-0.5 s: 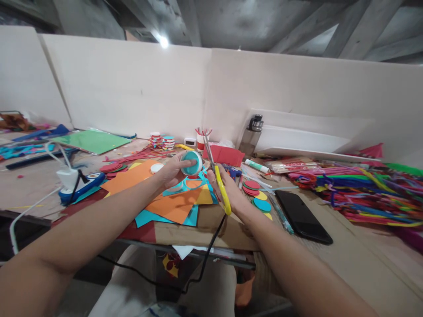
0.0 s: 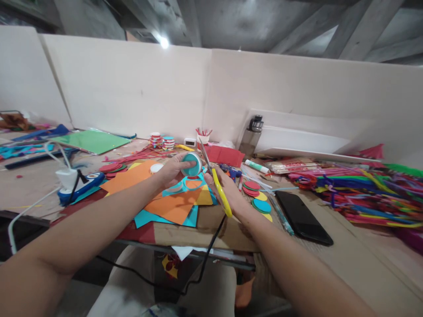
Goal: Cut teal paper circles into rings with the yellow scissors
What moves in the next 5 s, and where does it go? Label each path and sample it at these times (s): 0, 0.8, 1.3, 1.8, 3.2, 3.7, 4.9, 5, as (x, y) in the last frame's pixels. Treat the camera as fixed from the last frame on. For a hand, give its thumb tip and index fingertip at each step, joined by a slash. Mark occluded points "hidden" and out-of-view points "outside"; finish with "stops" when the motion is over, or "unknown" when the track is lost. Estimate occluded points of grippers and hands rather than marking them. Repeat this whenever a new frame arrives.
right hand: (202, 175)/(204, 175) (200, 178)/(208, 184) (200, 179)/(208, 184) (200, 180)/(207, 185) (202, 175)/(211, 182) (199, 179)/(208, 183) stops

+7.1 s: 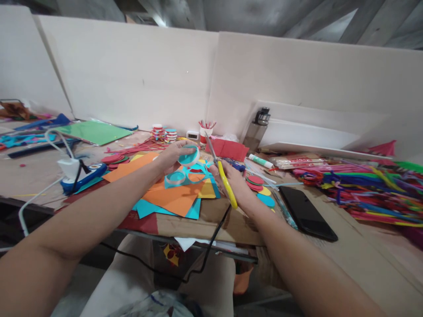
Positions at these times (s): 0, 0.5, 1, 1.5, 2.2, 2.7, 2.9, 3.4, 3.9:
teal paper circle with white lid: (189, 156) (203, 162) (201, 161) (194, 155) (193, 156) (192, 156) (192, 156) (192, 156) (200, 159)
left hand: (198, 151)/(197, 148) (203, 158)/(202, 148) (205, 157)/(202, 152) (199, 150)/(196, 150) (201, 151)/(199, 151) stops

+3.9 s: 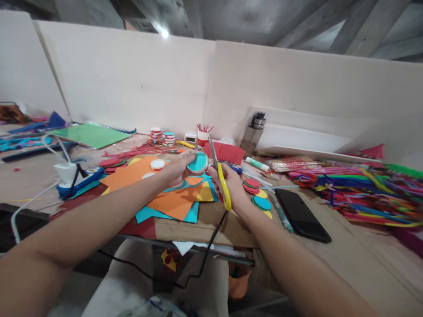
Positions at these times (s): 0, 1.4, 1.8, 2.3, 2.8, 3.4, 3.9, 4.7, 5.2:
yellow-handled scissors: (219, 169) (227, 169) stops
teal paper circle with white lid: (198, 163) (207, 170) (203, 164) (201, 162) (200, 166) (204, 167) (205, 166) (207, 168) (207, 170)
left hand: (200, 154)/(200, 156) (202, 167)/(219, 159) (208, 177)/(214, 152) (205, 167)/(212, 155) (212, 179)/(211, 158) (209, 178)/(217, 158) (208, 180)/(212, 156) (208, 183)/(216, 157) (207, 184)/(216, 160)
right hand: (207, 168)/(209, 170) (211, 167)/(214, 173) (213, 162)/(215, 165) (210, 164)/(212, 165) (208, 167)/(211, 166) (211, 164)/(214, 165) (208, 167)/(215, 173) (214, 161)/(217, 174) (213, 162)/(217, 173)

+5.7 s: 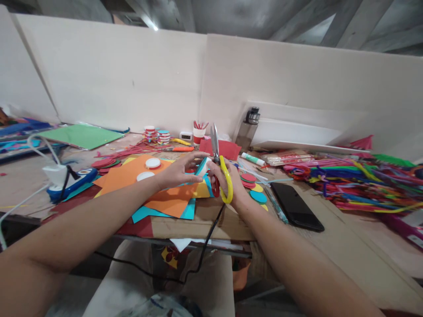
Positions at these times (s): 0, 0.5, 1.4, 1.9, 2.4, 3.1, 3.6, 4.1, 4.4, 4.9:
yellow-handled scissors: (219, 163) (218, 163) (218, 163) (218, 163) (217, 164) (215, 164) (214, 165) (208, 167) stops
teal paper circle with white lid: (203, 166) (199, 164) (197, 164) (192, 156) (188, 156) (187, 154) (189, 156) (185, 151) stops
left hand: (203, 181)/(212, 157) (207, 180)/(209, 153) (207, 180)/(207, 154) (187, 139)/(201, 154) (184, 142)/(201, 153) (180, 140)/(199, 149) (190, 152)/(195, 152) (189, 153)/(186, 148) (189, 147)/(187, 147) (182, 138)/(188, 144)
right hand: (205, 161)/(211, 168) (209, 157)/(211, 169) (207, 157)/(210, 168) (208, 157)/(209, 168) (205, 159)/(210, 170) (202, 163)/(208, 169) (202, 163)/(206, 169) (204, 172)/(209, 168) (209, 172)/(211, 164) (217, 174)/(211, 162)

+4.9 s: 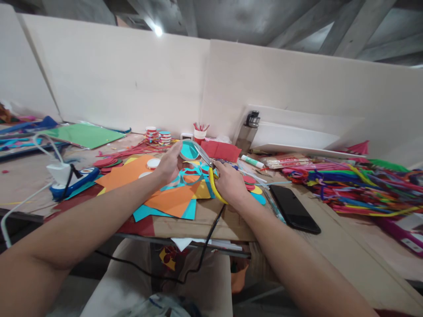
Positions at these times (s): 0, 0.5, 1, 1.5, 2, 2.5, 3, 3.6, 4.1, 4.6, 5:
left hand: (185, 139)/(190, 145) (176, 132)/(190, 147) (179, 135)/(190, 150) (174, 132)/(193, 149) (178, 135)/(195, 155) (173, 132)/(194, 149) (174, 135)/(192, 147) (174, 132)/(188, 149) (177, 138)/(193, 151) (174, 133)/(192, 149) (177, 136)/(194, 152)
right hand: (217, 175)/(212, 164) (215, 173)/(211, 163) (208, 172)/(210, 161) (218, 173)/(211, 164) (214, 172)/(212, 163) (217, 173)/(212, 164) (218, 174)/(211, 165) (217, 174)/(212, 164) stops

